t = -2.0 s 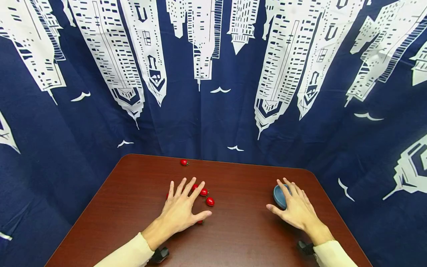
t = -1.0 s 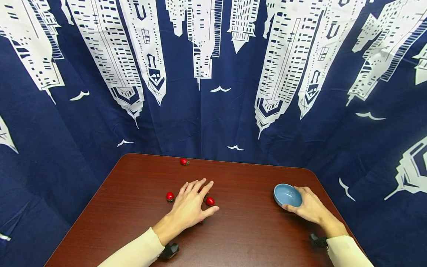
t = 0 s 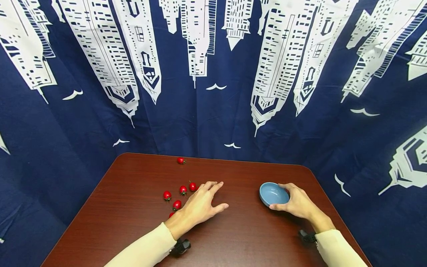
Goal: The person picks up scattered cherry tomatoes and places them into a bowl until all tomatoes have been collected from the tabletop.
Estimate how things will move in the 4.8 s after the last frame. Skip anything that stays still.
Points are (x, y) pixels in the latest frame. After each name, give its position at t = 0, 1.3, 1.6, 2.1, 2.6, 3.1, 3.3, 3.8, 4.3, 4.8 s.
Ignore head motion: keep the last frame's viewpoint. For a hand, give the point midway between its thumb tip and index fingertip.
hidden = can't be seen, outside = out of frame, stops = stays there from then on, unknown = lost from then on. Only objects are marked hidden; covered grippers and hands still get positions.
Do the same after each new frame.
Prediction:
small blue bowl: (274, 195) (250, 201) (246, 202) (239, 203) (233, 206) (229, 208) stops
left hand: (230, 194) (241, 203) (239, 206) (233, 206) (226, 208) (222, 211) (221, 212) (221, 210) (212, 203) (201, 196)
right hand: (279, 196) (254, 200) (251, 201) (244, 203) (239, 205) (235, 208) stops

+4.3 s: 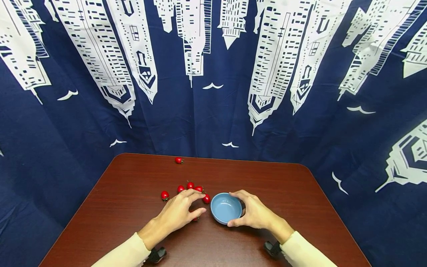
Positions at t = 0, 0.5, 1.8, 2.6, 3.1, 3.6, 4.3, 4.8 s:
red cherry tomato: (165, 195) (165, 195) (165, 195) (165, 195) (166, 191) (177, 190) (200, 192) (213, 196)
left hand: (209, 203) (199, 196) (173, 196) (172, 197) (174, 192) (185, 191) (207, 195) (221, 198)

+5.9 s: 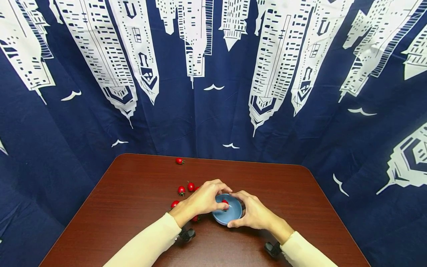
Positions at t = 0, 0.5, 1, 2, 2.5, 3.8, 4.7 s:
red cherry tomato: (195, 218) (195, 218) (195, 218) (195, 218) (195, 218) (197, 212) (205, 205)
left hand: (234, 199) (234, 198) (228, 198) (204, 209) (203, 215) (205, 214) (213, 207)

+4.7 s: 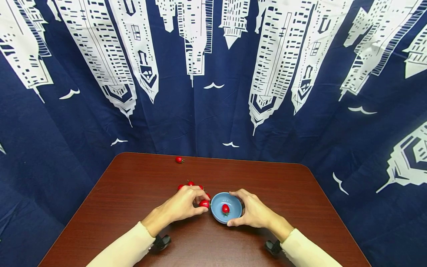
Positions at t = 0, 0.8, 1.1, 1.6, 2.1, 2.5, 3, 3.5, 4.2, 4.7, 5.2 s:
red cherry tomato: (205, 204) (217, 196) (222, 195) (224, 193) (223, 203) stops
left hand: (213, 205) (225, 197) (229, 196) (232, 194) (233, 193) (232, 193) (229, 195) (220, 195) (201, 200) (191, 204) (183, 208)

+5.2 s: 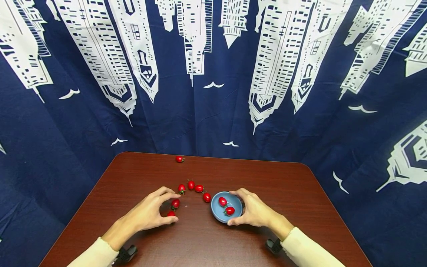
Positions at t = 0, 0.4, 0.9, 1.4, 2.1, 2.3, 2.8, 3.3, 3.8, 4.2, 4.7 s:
red cherry tomato: (171, 215) (171, 215) (171, 215) (171, 215) (170, 217) (170, 217) (170, 214) (171, 210) (175, 204) (182, 201) (197, 196)
left hand: (183, 207) (180, 213) (179, 216) (179, 219) (178, 220) (178, 219) (178, 216) (178, 213) (183, 206) (190, 202) (204, 197)

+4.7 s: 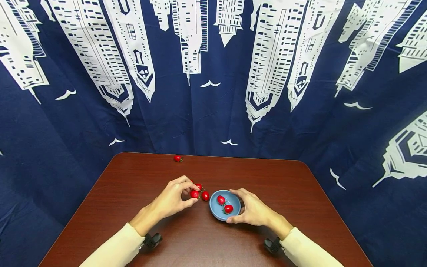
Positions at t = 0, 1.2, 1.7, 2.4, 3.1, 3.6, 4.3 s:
red cherry tomato: (195, 194) (223, 189) (227, 191) (227, 205) stops
left hand: (202, 196) (231, 191) (235, 193) (238, 190) (233, 191) (219, 192) (198, 197)

